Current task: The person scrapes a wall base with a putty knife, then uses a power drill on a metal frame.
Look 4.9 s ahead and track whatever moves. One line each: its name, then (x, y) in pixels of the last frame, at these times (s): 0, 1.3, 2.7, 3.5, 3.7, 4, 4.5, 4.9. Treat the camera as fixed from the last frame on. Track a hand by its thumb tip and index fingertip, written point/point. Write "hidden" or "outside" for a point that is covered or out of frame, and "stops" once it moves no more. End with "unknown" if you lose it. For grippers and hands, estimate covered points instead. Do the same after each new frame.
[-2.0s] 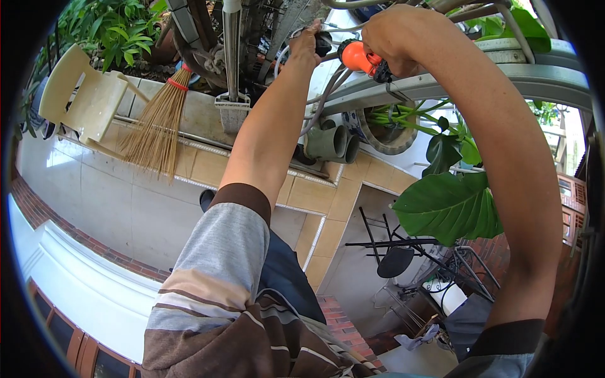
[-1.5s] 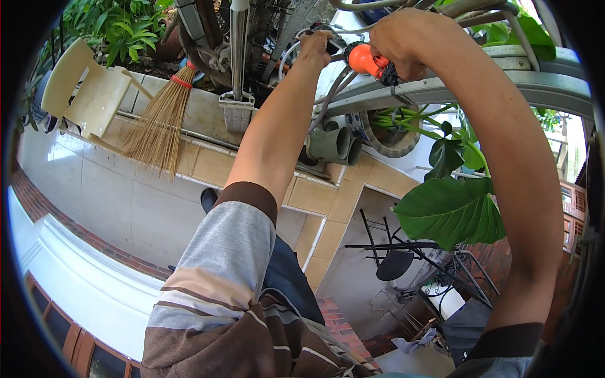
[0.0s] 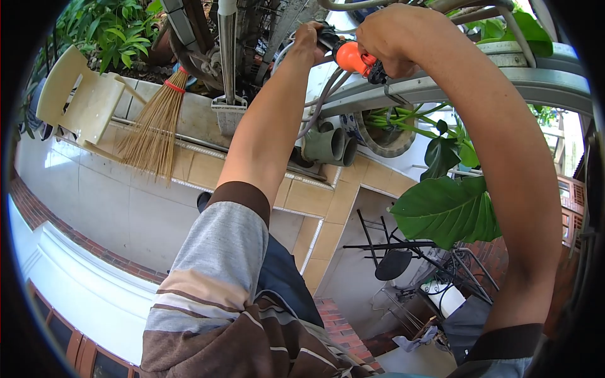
left hand: (322, 20)/(326, 23) (321, 23)/(312, 24) (311, 14)/(321, 21) (329, 23)/(324, 25) (328, 24)/(329, 23) (319, 21)/(331, 28) (319, 29)/(323, 31) (315, 24)/(323, 27)
right hand: (406, 77)/(402, 74) (399, 74)/(397, 66) (407, 61)/(396, 59) (408, 54)/(388, 52) (410, 56)/(392, 55) (412, 57)/(394, 55) (412, 57)/(388, 55) (413, 55)/(394, 52)

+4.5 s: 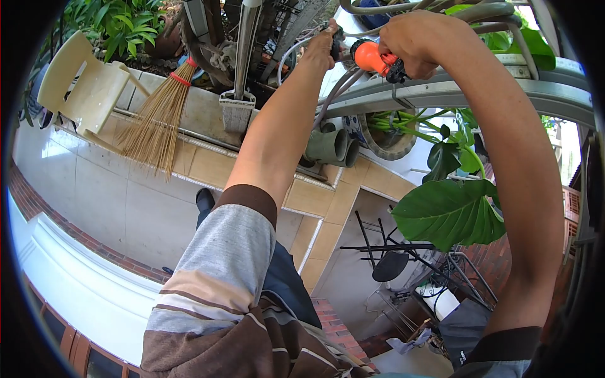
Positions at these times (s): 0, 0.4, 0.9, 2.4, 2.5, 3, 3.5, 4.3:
right hand: (430, 65)/(407, 60) (430, 62)/(412, 58) (427, 60)/(407, 56) (419, 76)/(426, 68) (420, 75)/(427, 66) (416, 76)/(419, 65) (420, 77)/(423, 67) (421, 76)/(425, 70)

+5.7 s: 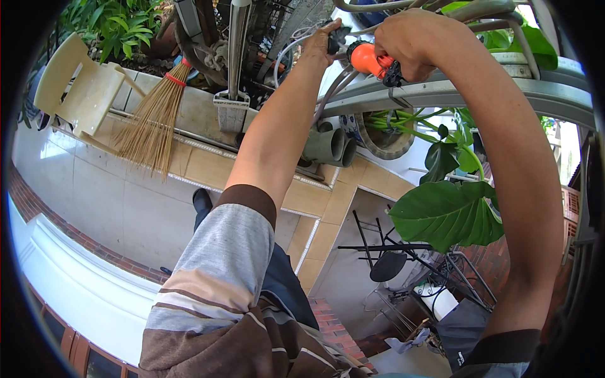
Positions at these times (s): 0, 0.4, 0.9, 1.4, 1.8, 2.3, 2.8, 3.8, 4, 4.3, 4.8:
left hand: (338, 21)/(333, 27) (320, 20)/(331, 26) (316, 22)/(333, 27) (317, 22)/(334, 28) (320, 21)/(333, 27) (327, 19)/(334, 23) (324, 19)/(329, 25) (328, 18)/(335, 23) (331, 20)/(329, 24) (324, 18)/(331, 22) (319, 19)/(331, 23)

